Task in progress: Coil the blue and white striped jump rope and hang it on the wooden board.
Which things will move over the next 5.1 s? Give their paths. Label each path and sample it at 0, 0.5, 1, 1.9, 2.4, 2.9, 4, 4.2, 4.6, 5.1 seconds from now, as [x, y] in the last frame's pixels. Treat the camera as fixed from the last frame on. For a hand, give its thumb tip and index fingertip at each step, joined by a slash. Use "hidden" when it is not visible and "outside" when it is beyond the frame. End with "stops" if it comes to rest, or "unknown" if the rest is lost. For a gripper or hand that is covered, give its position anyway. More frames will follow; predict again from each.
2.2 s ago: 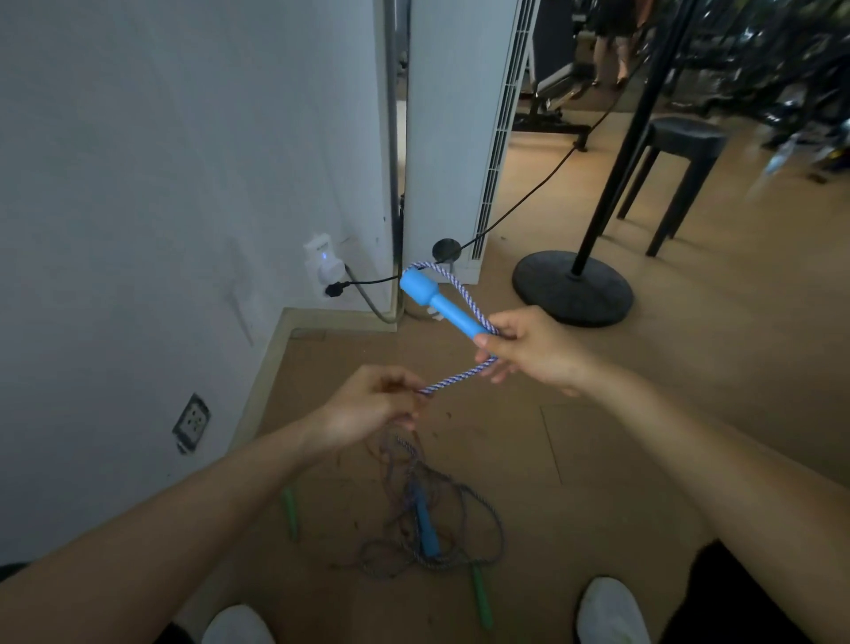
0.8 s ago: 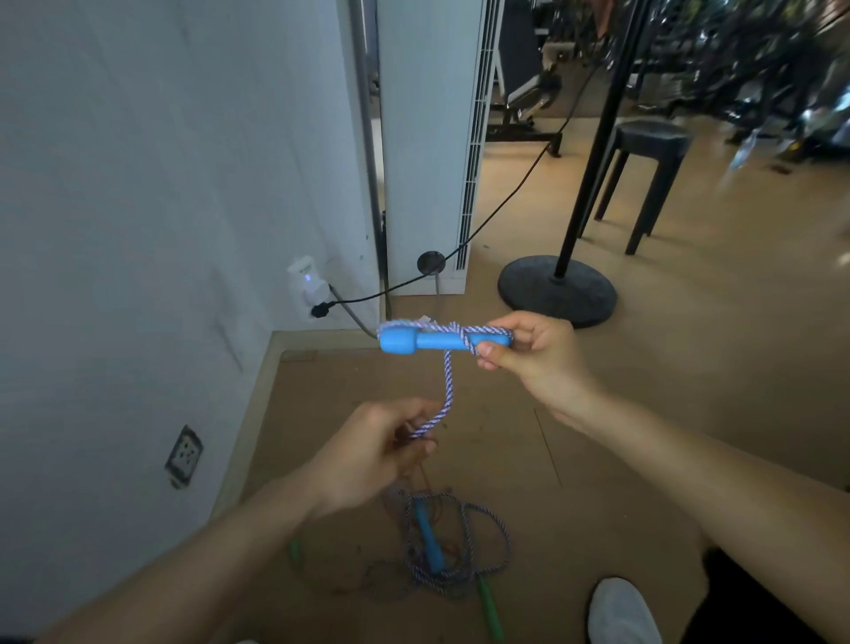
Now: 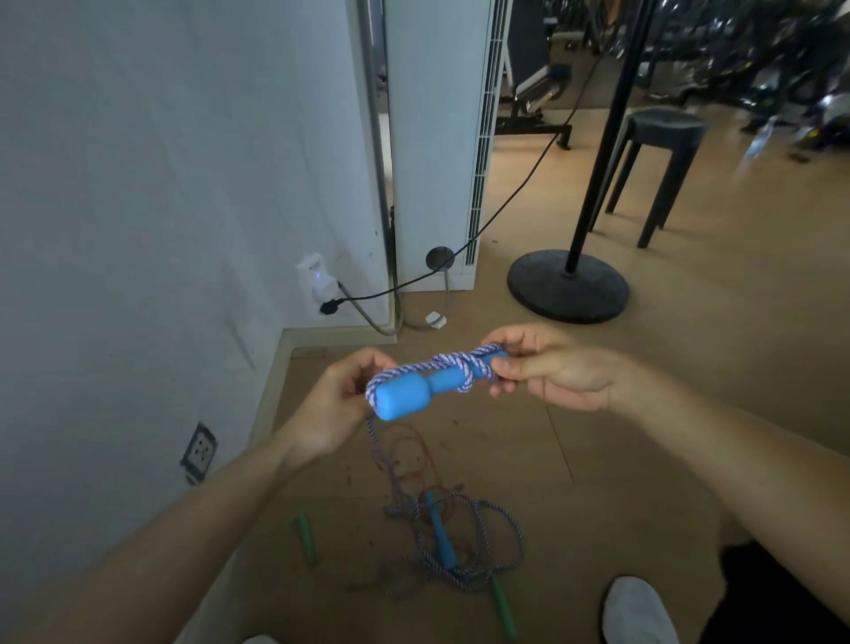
blue and white striped jump rope with blue handles: [449, 374] [450, 348] [472, 444] [458, 369] [452, 354] [449, 352] [428, 377] [421, 377] [397, 336] [387, 399]
left hand: [401, 394]/[402, 382] [446, 419]/[453, 411] [376, 344]/[374, 360] [422, 407]/[420, 406] [381, 368]/[391, 367] [446, 438]/[449, 433] [406, 390]/[418, 356] [420, 400]/[429, 352] [395, 334]/[408, 325] [385, 419]/[388, 388]
right hand: [492, 372]/[474, 360] [483, 352]/[481, 338] [503, 419]/[488, 407] [491, 362]/[487, 350] [498, 354]/[482, 346] [483, 357]/[481, 346] [467, 376]/[455, 365] [458, 376]/[447, 360] [426, 417]/[420, 401] [473, 396]/[475, 394]

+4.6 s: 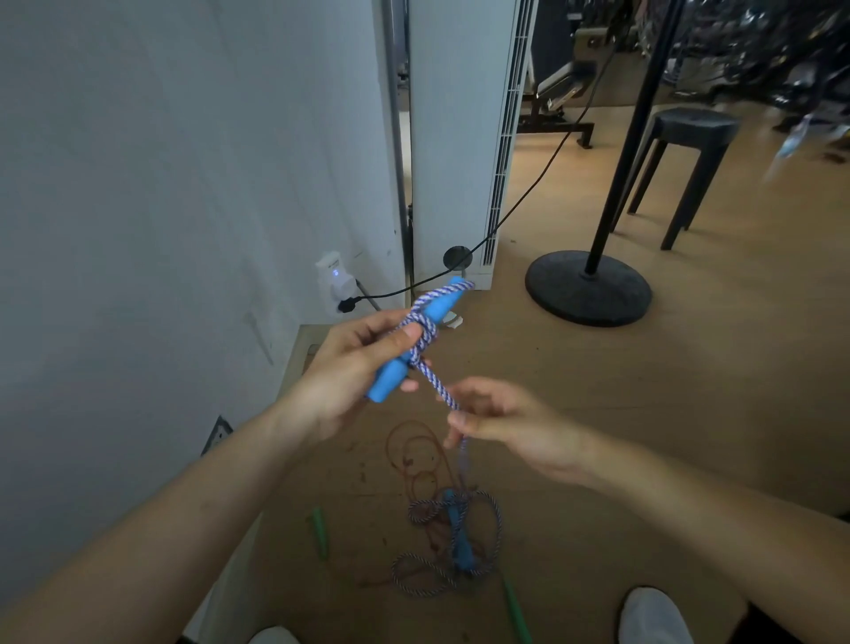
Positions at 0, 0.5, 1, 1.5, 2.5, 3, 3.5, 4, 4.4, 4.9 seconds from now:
blue and white striped jump rope with blue handles: [420, 335] [408, 398] [450, 414] [424, 376] [414, 393] [434, 437] [389, 331] [409, 394] [449, 463] [415, 360]
left hand: [418, 333]/[431, 325] [404, 418]/[409, 387] [449, 432]/[460, 401] [423, 390]/[432, 354] [413, 411]/[417, 374] [419, 453]/[444, 416] [389, 340]/[386, 329] [399, 408]/[405, 375] [422, 477]/[458, 441] [411, 381]/[415, 326]
right hand: [447, 418]/[440, 401] [496, 398]/[498, 396] [500, 367]/[504, 357] [472, 424]/[460, 409] [484, 443]/[482, 436] [514, 365]/[516, 353] [481, 401]/[477, 402] [484, 413]/[481, 413] [506, 366]/[510, 356] [479, 435]/[482, 436]

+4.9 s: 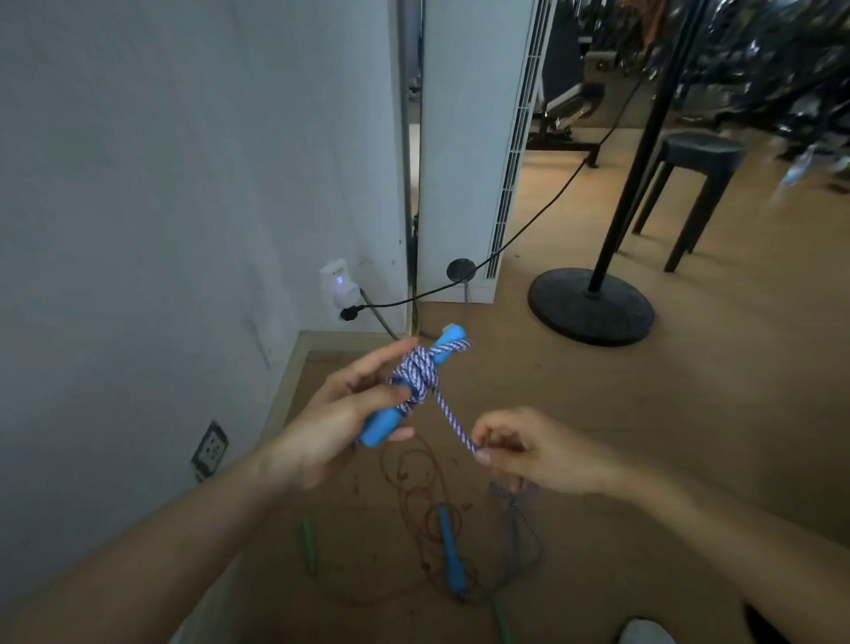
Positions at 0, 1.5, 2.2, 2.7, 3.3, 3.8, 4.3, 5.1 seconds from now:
blue and white striped jump rope with blue handles: [417, 374] [392, 354] [444, 433] [417, 352] [476, 490] [455, 361] [370, 297] [445, 402]
left hand: [412, 397]/[418, 340] [389, 377]/[383, 336] [420, 468]/[450, 415] [399, 381]/[403, 346] [438, 489]/[457, 456] [421, 382]/[444, 374] [356, 322]/[369, 319] [419, 406]/[439, 379]
right hand: [478, 455]/[482, 457] [470, 462]/[461, 436] [504, 370]/[504, 359] [467, 472]/[437, 435] [520, 402]/[513, 383] [520, 365]/[525, 360] [481, 398]/[483, 397] [481, 358]/[479, 354]

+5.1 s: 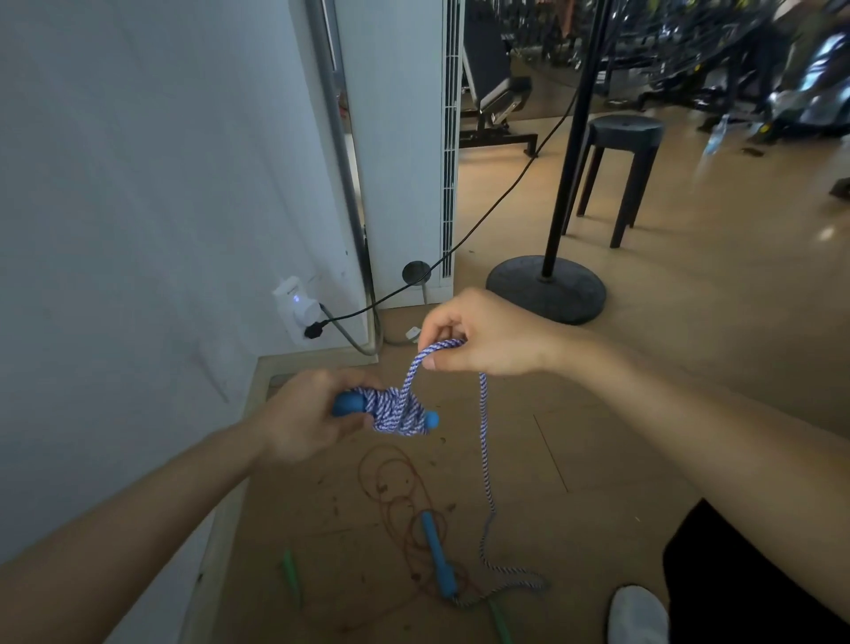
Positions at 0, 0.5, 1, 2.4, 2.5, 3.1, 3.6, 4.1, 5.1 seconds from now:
blue and white striped jump rope with blue handles: [394, 410] [402, 410] [329, 329] [403, 389] [383, 350] [311, 328] [389, 423] [372, 341] [377, 431]
left hand: [371, 418]/[388, 387] [373, 438]/[388, 402] [319, 357]/[317, 350] [362, 421]/[379, 388] [347, 383]/[364, 364] [300, 342]/[285, 352] [361, 423]/[364, 401] [330, 361]/[351, 358] [351, 433]/[348, 410]
right hand: [422, 360]/[420, 356] [453, 322]/[456, 313] [405, 412]/[400, 407] [462, 324]/[467, 315] [467, 336]/[469, 328] [441, 406]/[422, 393] [451, 335]/[444, 327] [461, 323]/[466, 317] [418, 386]/[414, 385]

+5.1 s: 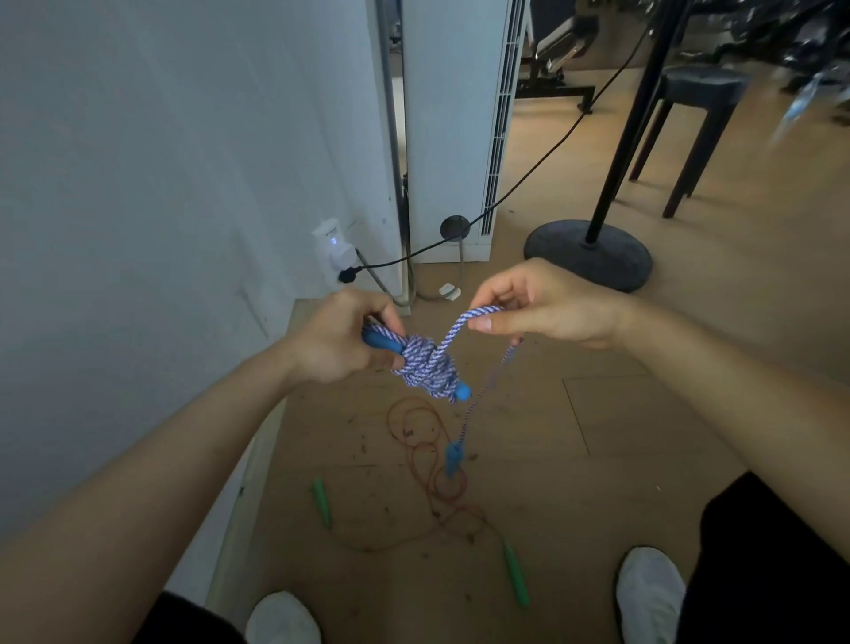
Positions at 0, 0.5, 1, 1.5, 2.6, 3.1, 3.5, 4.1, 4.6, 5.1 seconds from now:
blue and white striped jump rope with blue handles: [426, 367] [430, 346] [364, 223] [390, 310] [387, 251] [418, 371] [437, 349] [404, 267] [432, 308] [472, 333]
left hand: [399, 367]/[398, 344] [395, 361]/[380, 331] [341, 253]/[346, 250] [366, 319]/[346, 307] [363, 277]/[341, 288] [390, 362]/[403, 337] [403, 346]/[425, 325] [384, 291]/[386, 291] [395, 315]/[387, 318] [439, 346]/[420, 356]
right hand: [473, 326]/[468, 325] [506, 285]/[510, 272] [493, 322]/[492, 312] [483, 350]/[463, 335] [446, 382]/[432, 368] [487, 345]/[485, 342] [498, 311]/[496, 308] [454, 386]/[441, 332] [474, 385]/[426, 337] [452, 329]/[446, 341]

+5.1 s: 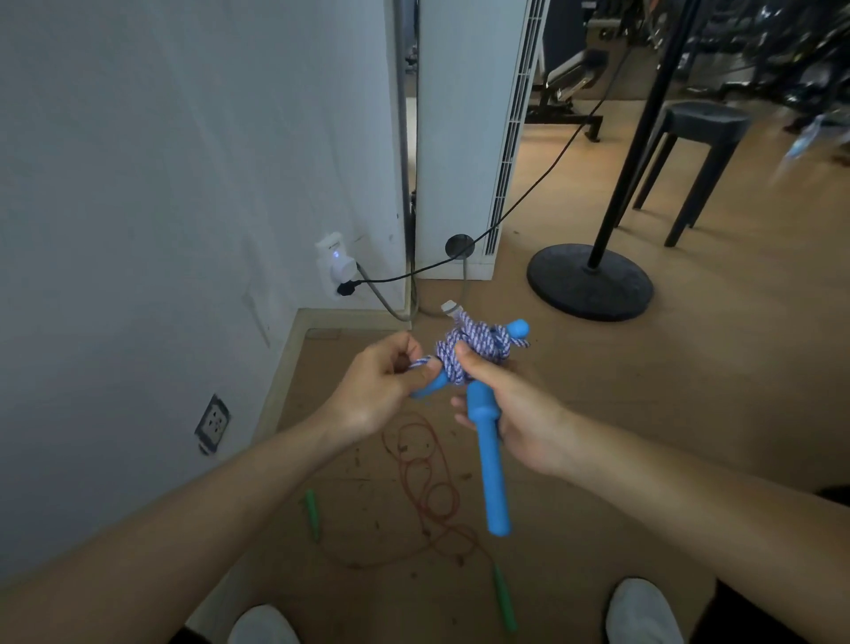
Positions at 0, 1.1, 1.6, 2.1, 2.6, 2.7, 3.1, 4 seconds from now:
blue and white striped jump rope with blue handles: [470, 353] [456, 383] [459, 361] [401, 334] [435, 354] [448, 374] [485, 361] [508, 329]
left hand: [437, 364]/[419, 374] [446, 375]/[461, 311] [457, 362]/[448, 335] [406, 326]/[412, 319] [442, 351]/[455, 332] [460, 373]/[467, 338] [439, 371]/[440, 349] [421, 346]/[432, 335]
right hand: [452, 349]/[445, 360] [440, 411]/[439, 391] [441, 382]/[447, 356] [492, 356]/[478, 359] [461, 360]/[439, 375] [456, 353]/[432, 392] [478, 340]/[464, 362] [490, 314]/[486, 320]

